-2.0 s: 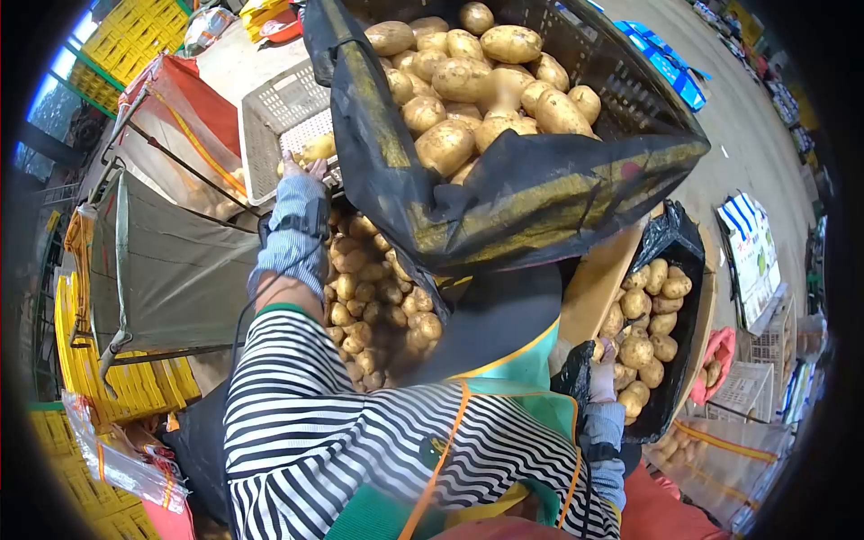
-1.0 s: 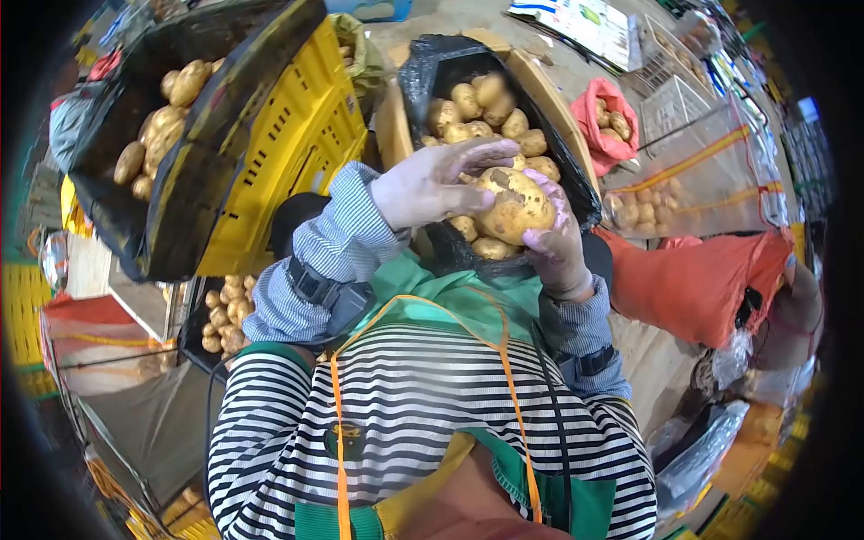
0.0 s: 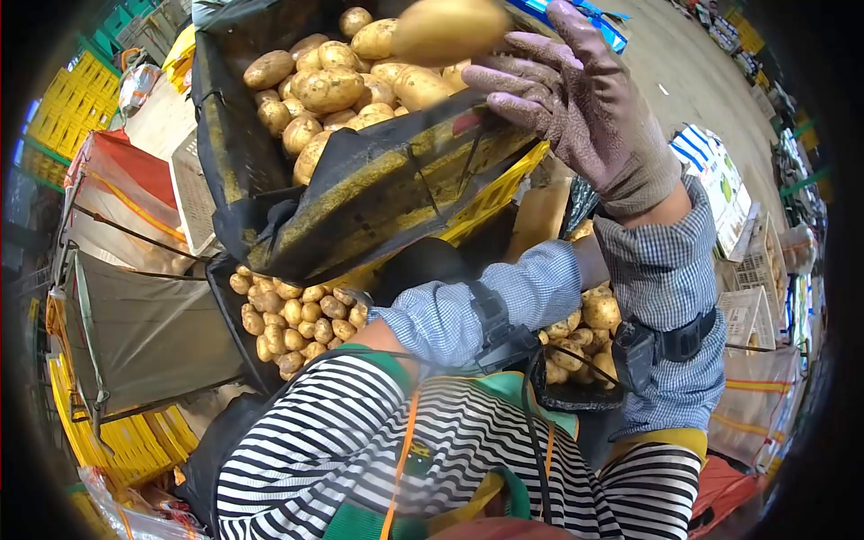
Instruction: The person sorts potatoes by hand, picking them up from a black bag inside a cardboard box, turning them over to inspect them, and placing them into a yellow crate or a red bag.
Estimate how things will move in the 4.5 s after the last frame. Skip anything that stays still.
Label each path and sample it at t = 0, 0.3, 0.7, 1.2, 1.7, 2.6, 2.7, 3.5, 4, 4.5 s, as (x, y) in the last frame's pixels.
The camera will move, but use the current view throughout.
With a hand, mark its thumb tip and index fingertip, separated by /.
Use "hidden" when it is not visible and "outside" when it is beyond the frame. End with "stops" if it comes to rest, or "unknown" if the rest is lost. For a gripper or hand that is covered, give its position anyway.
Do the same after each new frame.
large round dirt-patched potato: (448, 30) (378, 65) (378, 65) (378, 65) (378, 65) hidden hidden hidden hidden hidden
smooth round yellow potato: hidden hidden hidden hidden hidden (585, 255) (592, 258) (637, 298) (635, 310) (627, 302)
left hand: (647, 284)/(658, 267) (576, 329)/(579, 309) (555, 345)/(556, 323) (548, 329)/(547, 321) (559, 194)/(555, 182) (614, 174)/(604, 165) (617, 178)/(609, 170) (636, 259)/(636, 261) (635, 297)/(649, 270) (618, 241)/(619, 242)
right hand: (578, 40)/(524, 24) (649, 278)/(631, 270) (609, 340)/(599, 334) (584, 341)/(580, 345) (540, 304)/(540, 295) (573, 263)/(597, 246) (578, 262)/(597, 248) (632, 313)/(642, 284) (657, 311)/(623, 290) (663, 293)/(615, 275)

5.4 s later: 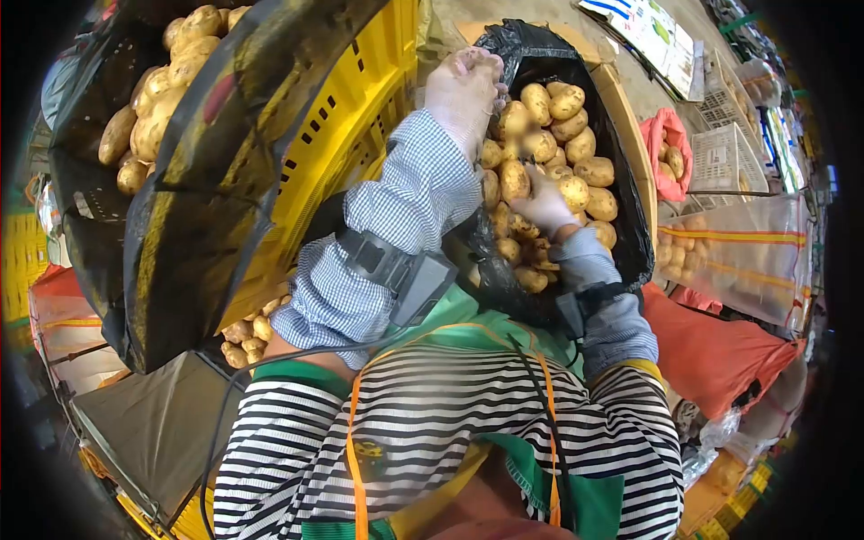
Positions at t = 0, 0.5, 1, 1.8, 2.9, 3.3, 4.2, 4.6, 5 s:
large scarred oval potato: (514, 182) (540, 176) (566, 182) (579, 187) (676, 158) stops
speckled oval yellow potato: hidden hidden hidden hidden hidden hidden (567, 93) (608, 112) (634, 153)
left hand: (490, 59)/(492, 57) (527, 81)/(534, 82) (592, 222)/(597, 159) (569, 132)/(557, 154) (587, 110)/(573, 120) (593, 102)/(580, 114) (555, 67)/(547, 71) (581, 78)/(575, 74) (642, 179)/(643, 118)
right hand: (516, 198)/(527, 164) (552, 193)/(542, 176) (630, 208)/(576, 195) (617, 212)/(599, 183) (671, 196)/(664, 196) (681, 197)/(686, 189) (561, 92)/(580, 93) (622, 128)/(620, 97) (625, 185)/(644, 136)

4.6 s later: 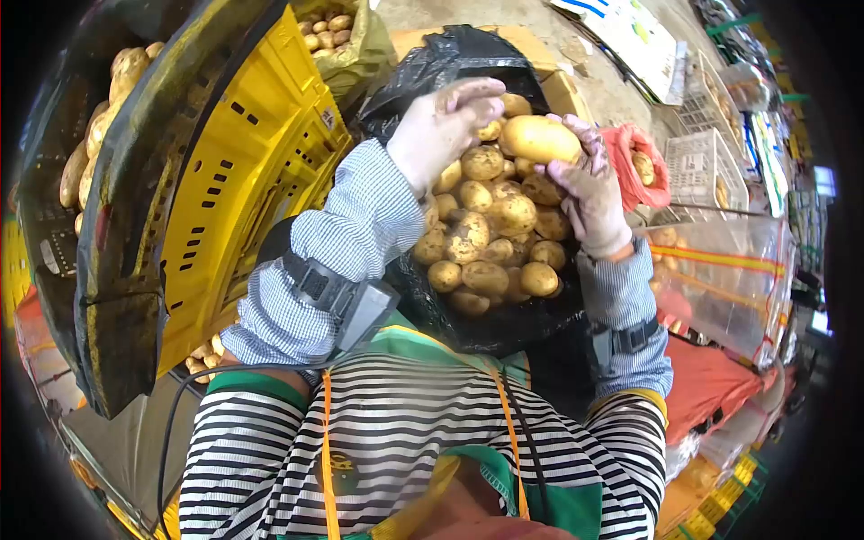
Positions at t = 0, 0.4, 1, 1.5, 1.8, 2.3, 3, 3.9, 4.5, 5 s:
speckled oval yellow potato: (540, 139) (555, 200) (585, 232) (563, 206) (552, 209) (550, 216) (541, 220) (801, 306) hidden hidden
left hand: (499, 105)/(500, 97) (551, 244)/(570, 158) (593, 264)/(609, 192) (551, 215)/(568, 165) (546, 232)/(568, 172) (543, 237)/(561, 180) (536, 235)/(549, 182) (432, 92)/(461, 83) (394, 71)/(410, 59) (439, 100)/(452, 90)
right hand: (554, 161)/(559, 120) (546, 234)/(578, 173) (571, 257)/(614, 212) (565, 250)/(582, 179) (548, 247)/(574, 181) (545, 252)/(575, 191) (534, 257)/(569, 195) (800, 302)/(799, 301) (440, 119)/(442, 128) (530, 153)/(510, 147)

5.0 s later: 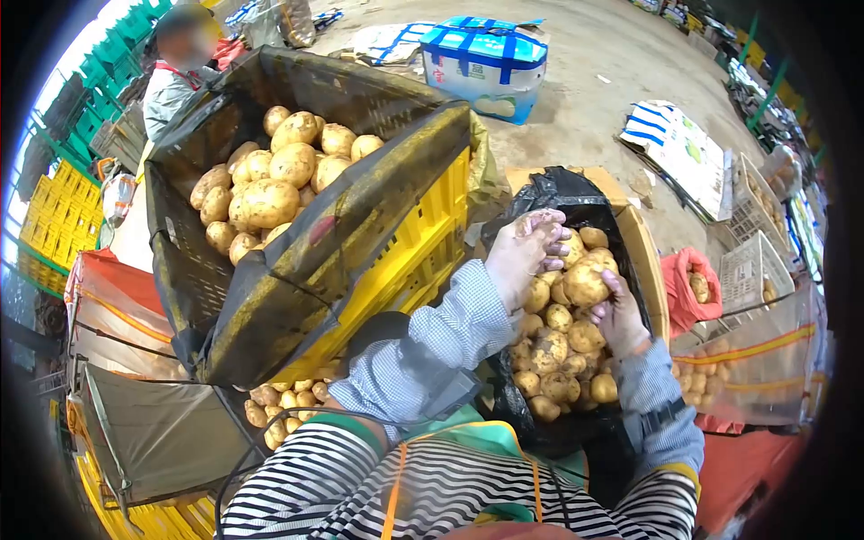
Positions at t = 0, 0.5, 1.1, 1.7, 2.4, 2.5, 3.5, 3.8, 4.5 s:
round blemished potato: (587, 283) (624, 304) (617, 308) (625, 310) hidden hidden hidden hidden hidden
large knobbly potato: hidden hidden hidden hidden (597, 269) (597, 269) (560, 241) (547, 260) (597, 305)
left hand: (555, 225)/(561, 219) (616, 331)/(615, 283) (608, 335)/(614, 261) (607, 341)/(624, 279) (598, 242)/(588, 215) (592, 237)/(581, 214) (532, 200)/(539, 194) (515, 198)/(530, 189) (603, 278)/(597, 252)
right hand: (608, 269)/(593, 267) (627, 332)/(635, 308) (646, 316)/(613, 300) (632, 350)/(637, 285) unknown

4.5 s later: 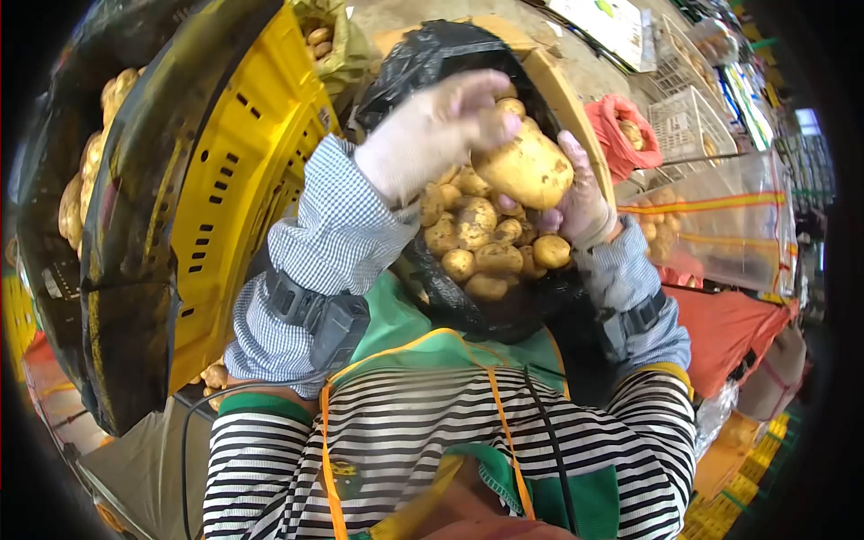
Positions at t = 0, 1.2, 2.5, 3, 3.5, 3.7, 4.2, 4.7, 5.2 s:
large knobbly potato: (522, 163) (625, 133) stops
large mud-patched potato: hidden hidden (582, 157) (607, 182) (569, 158) (567, 160) (562, 147) (547, 155) (550, 146)
left hand: (520, 123)/(505, 94) (504, 80)/(506, 99) (583, 173)/(581, 124) (614, 179)/(601, 145) (562, 154)/(557, 135) (533, 141)/(552, 122) (550, 142)/(546, 121) (545, 148)/(530, 123) (544, 112)/(535, 125)
right hand: (568, 123)/(504, 137) (608, 141)/(616, 128) (600, 197)/(598, 132) (624, 203)/(610, 158) (574, 173)/(574, 132) (579, 172)/(570, 141) (568, 172)/(565, 143) (563, 157)/(550, 133) (574, 135)/(532, 134)

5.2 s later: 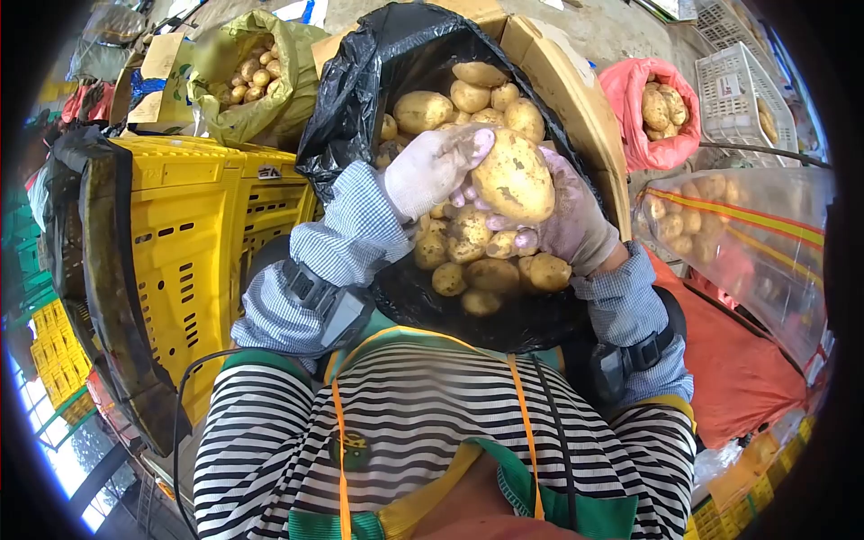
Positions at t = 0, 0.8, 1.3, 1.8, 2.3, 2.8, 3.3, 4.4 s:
large mud-patched potato: (513, 175) (498, 188) (519, 242) (511, 418) (410, 459) (35, 361) hidden hidden
left hand: (491, 137)/(498, 141) (525, 203)/(501, 131) (558, 284)/(505, 178) (492, 501)/(515, 422) (423, 488)/(399, 417) unknown
right hand: (547, 157)/(492, 156) (536, 193)/(500, 193) (529, 282)/(507, 271) (552, 408)/(516, 360) (502, 397)/(471, 352) (491, 392)/(465, 351) (502, 293)/(497, 274) (503, 327)/(457, 292)

